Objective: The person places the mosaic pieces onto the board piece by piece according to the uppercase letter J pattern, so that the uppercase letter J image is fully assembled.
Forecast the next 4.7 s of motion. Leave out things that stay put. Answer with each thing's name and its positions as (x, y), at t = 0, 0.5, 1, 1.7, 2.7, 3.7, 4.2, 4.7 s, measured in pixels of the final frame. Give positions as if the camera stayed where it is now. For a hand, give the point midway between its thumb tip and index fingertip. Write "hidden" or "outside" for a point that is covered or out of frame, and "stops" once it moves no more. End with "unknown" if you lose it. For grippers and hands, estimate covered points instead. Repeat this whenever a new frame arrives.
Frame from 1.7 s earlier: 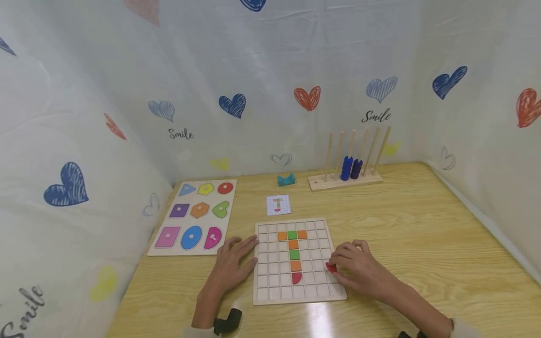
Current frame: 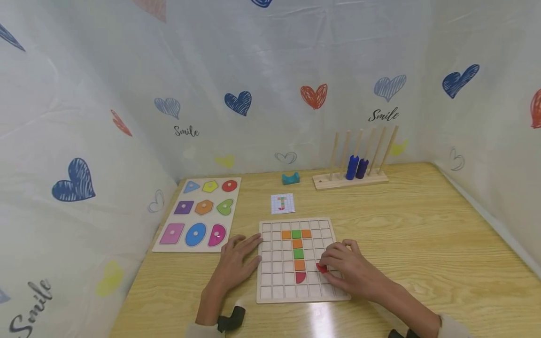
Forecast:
red quarter-circle mosaic piece: (322, 269) (318, 269) (314, 269) (309, 270) (300, 272) (289, 277) stops
right hand: (321, 276) (317, 277) (313, 277) (308, 276) (299, 278) (286, 283) stops

